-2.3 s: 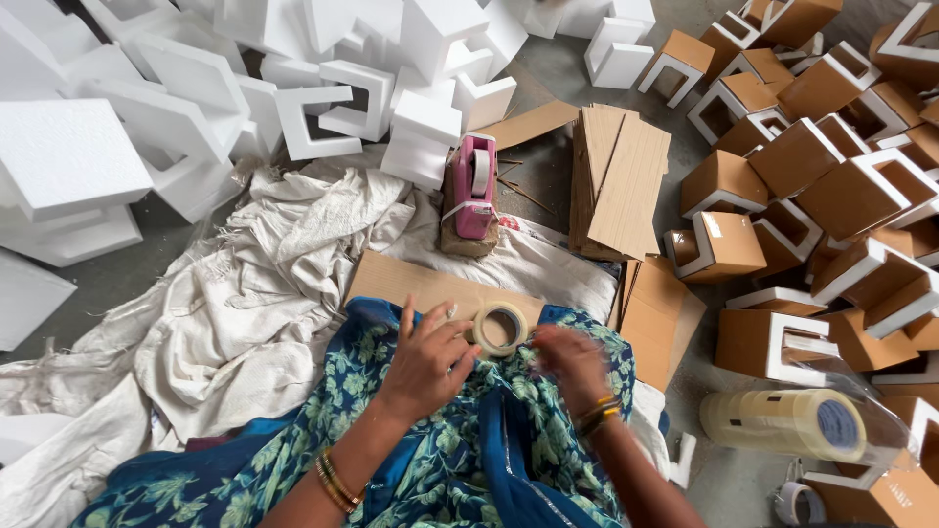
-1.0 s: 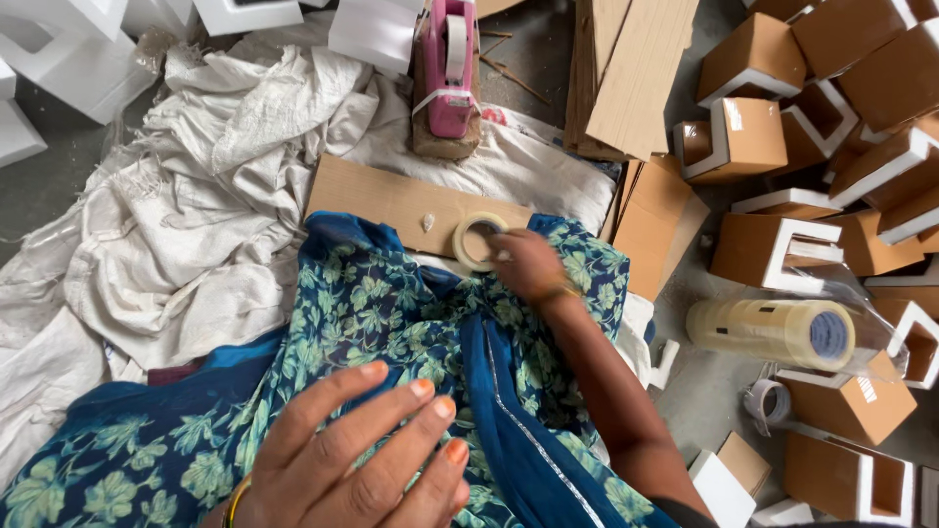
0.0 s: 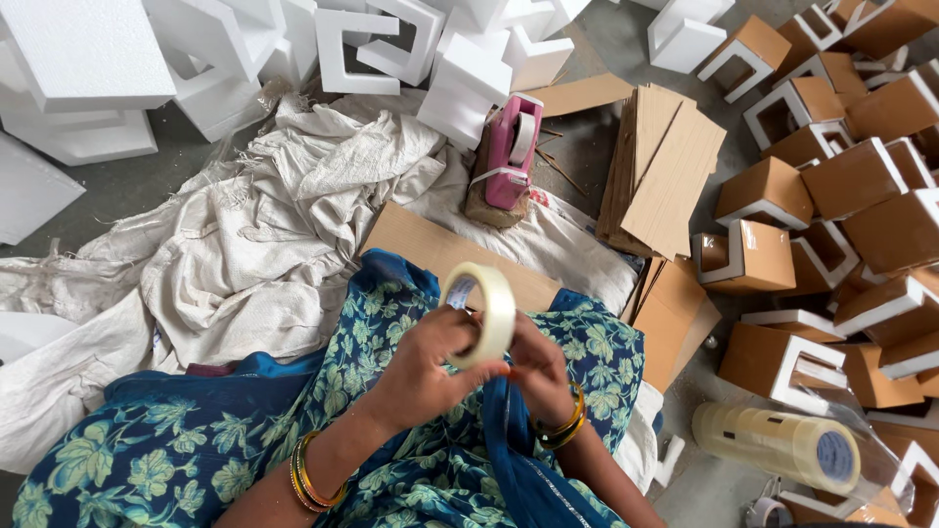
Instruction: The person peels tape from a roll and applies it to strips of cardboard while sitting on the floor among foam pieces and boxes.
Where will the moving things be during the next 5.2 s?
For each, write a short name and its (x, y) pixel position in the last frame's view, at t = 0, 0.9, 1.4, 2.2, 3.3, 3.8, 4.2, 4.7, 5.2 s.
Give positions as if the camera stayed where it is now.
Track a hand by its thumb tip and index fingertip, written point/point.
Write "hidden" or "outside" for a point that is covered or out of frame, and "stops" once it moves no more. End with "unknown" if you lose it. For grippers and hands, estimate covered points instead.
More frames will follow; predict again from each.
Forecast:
roll of clear tape: (478, 315) (505, 299) (496, 295) (602, 403) (445, 301) (473, 302) (482, 310) (506, 331) (500, 330)
left hand: (502, 365)/(495, 338) (501, 342)/(501, 297) (525, 357)/(516, 342) (612, 460)/(656, 423) (424, 304)/(431, 259) (452, 313)/(455, 278) (457, 327)/(473, 290) (470, 322)/(471, 310) (473, 350)/(465, 345)
right hand: (499, 375)/(486, 336) (496, 355)/(493, 328) (522, 364)/(533, 324) (528, 392)/(524, 362) (493, 336)/(489, 296) (503, 345)/(505, 291) (489, 347)/(497, 296) (517, 332)/(522, 304) (503, 351)/(505, 315)

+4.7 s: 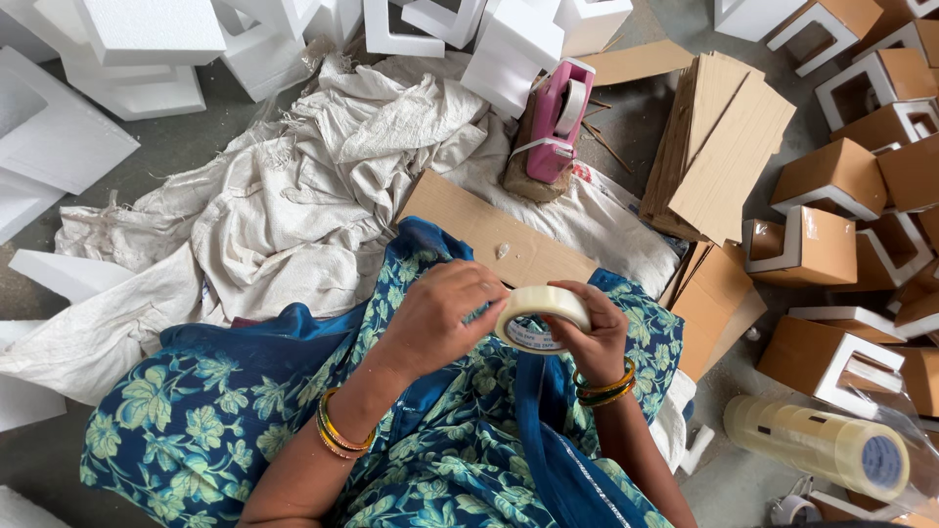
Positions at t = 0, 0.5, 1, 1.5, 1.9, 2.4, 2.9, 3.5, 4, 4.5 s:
roll of clear tape: (541, 320) (542, 325) (542, 331) (542, 331) (546, 339) (541, 339) (541, 342) stops
left hand: (501, 303)/(503, 290) (502, 331)/(494, 325) (502, 338)/(496, 328) (504, 340)/(501, 327) (496, 323)/(493, 310) (504, 341)/(497, 334) (503, 346)/(497, 332) (504, 341)/(497, 337) stops
right hand: (548, 314)/(555, 285) (533, 333)/(538, 296) (536, 336)/(537, 302) (533, 336)/(535, 303) (543, 341)/(544, 309) (533, 344)/(534, 310) (532, 346)/(533, 314) (539, 349)/(538, 317) stops

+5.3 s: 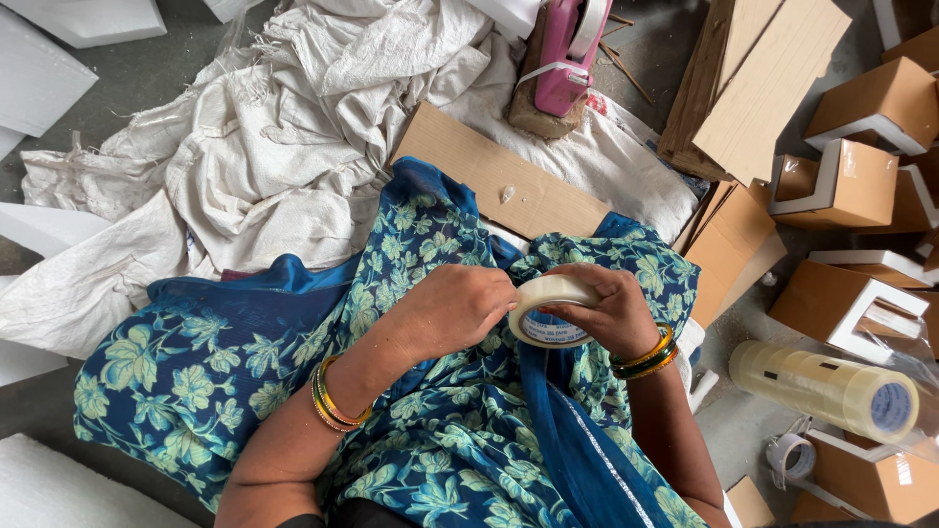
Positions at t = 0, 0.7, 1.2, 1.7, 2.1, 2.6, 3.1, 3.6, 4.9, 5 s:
left hand: (510, 308)/(510, 302) (509, 317)/(505, 309) (515, 306)/(507, 300) (530, 309)/(522, 302) (527, 315)/(520, 308) (520, 323)/(517, 317) stops

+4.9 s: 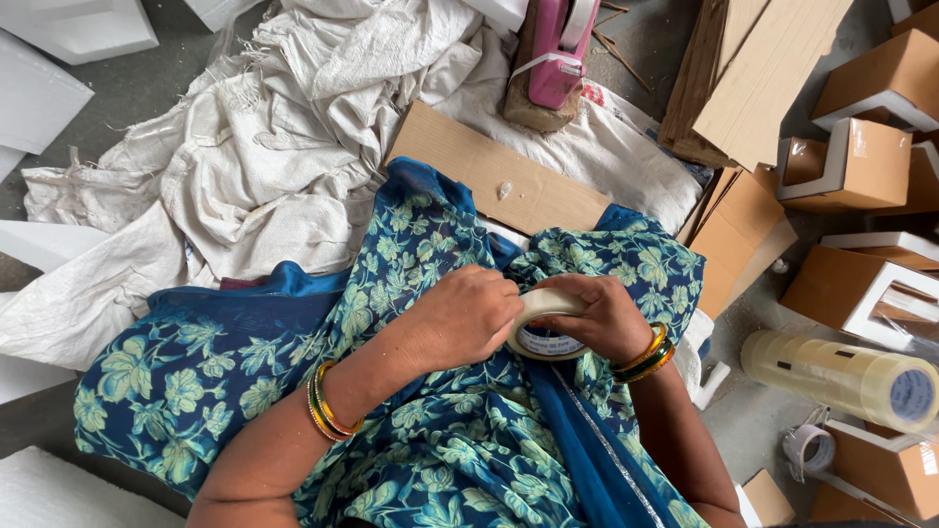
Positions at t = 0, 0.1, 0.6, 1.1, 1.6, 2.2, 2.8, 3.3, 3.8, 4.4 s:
roll of clear tape: (549, 323) (550, 323) (550, 317) (534, 296) (498, 273) (500, 277) stops
left hand: (509, 319)/(500, 318) (511, 320)/(502, 320) (513, 322)/(511, 310) (541, 306)/(535, 278) (496, 253)/(486, 255) (512, 274)/(497, 264) (510, 278)/(494, 268) (511, 278)/(495, 270) (508, 268)/(494, 260) (511, 275)/(499, 262)
right hand: (541, 324)/(538, 291) (541, 323)/(538, 290) (538, 319)/(539, 285) (550, 294)/(557, 223) (554, 282)/(553, 272) (550, 287)/(551, 282) (550, 299)/(550, 293) (546, 297)/(548, 293) (552, 294)/(553, 286) (546, 294)/(545, 287)

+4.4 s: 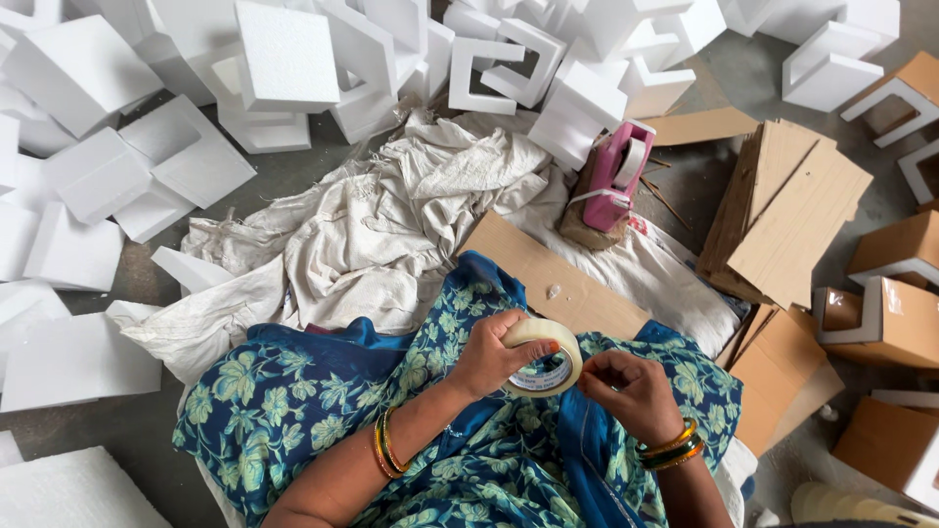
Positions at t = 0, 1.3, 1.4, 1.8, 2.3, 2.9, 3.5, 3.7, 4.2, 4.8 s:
roll of clear tape: (538, 358) (544, 362) (548, 363) (553, 372) (541, 361) (535, 354) (536, 359) stops
left hand: (553, 347)/(543, 338) (560, 350)/(543, 349) (561, 354)/(552, 345) (569, 364)/(561, 352) (554, 353)/(542, 346) (540, 344)/(533, 336) (548, 355)/(536, 347) stops
right hand: (583, 378)/(582, 372) (591, 382)/(587, 375) (593, 386)/(591, 377) (596, 397)/(595, 392) (582, 379)/(585, 373) (585, 373)/(584, 364) (581, 377)/(582, 370) (582, 373)/(584, 369) (583, 375)/(585, 367) (581, 383)/(585, 347)

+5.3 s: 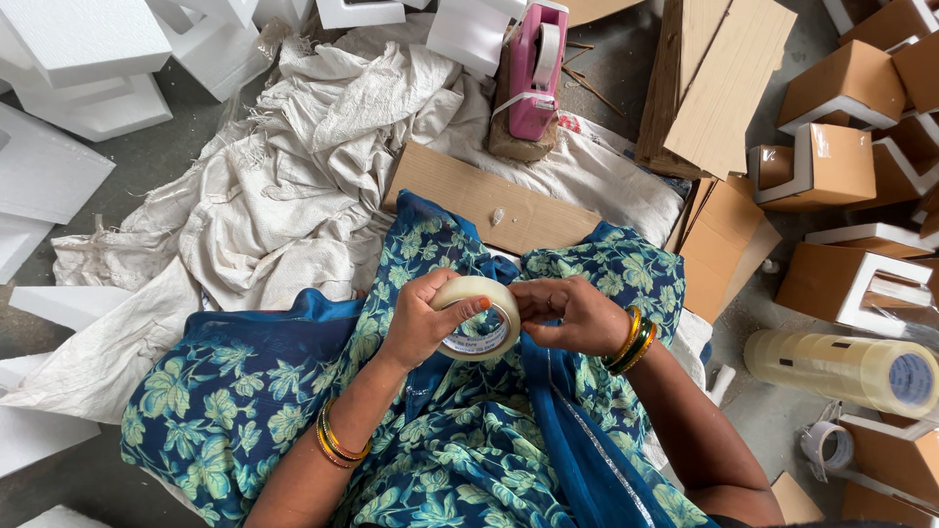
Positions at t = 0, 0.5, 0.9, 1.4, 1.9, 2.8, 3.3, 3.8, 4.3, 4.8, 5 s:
right hand: (529, 330)/(504, 292) (526, 330)/(504, 292) (525, 328)/(503, 292) (515, 319)/(500, 281) (523, 293)/(513, 277) (523, 322)/(523, 313) (525, 329)/(503, 293) (528, 333)/(506, 305) (532, 333)/(507, 304) (526, 329)/(504, 303) (522, 327)/(505, 301)

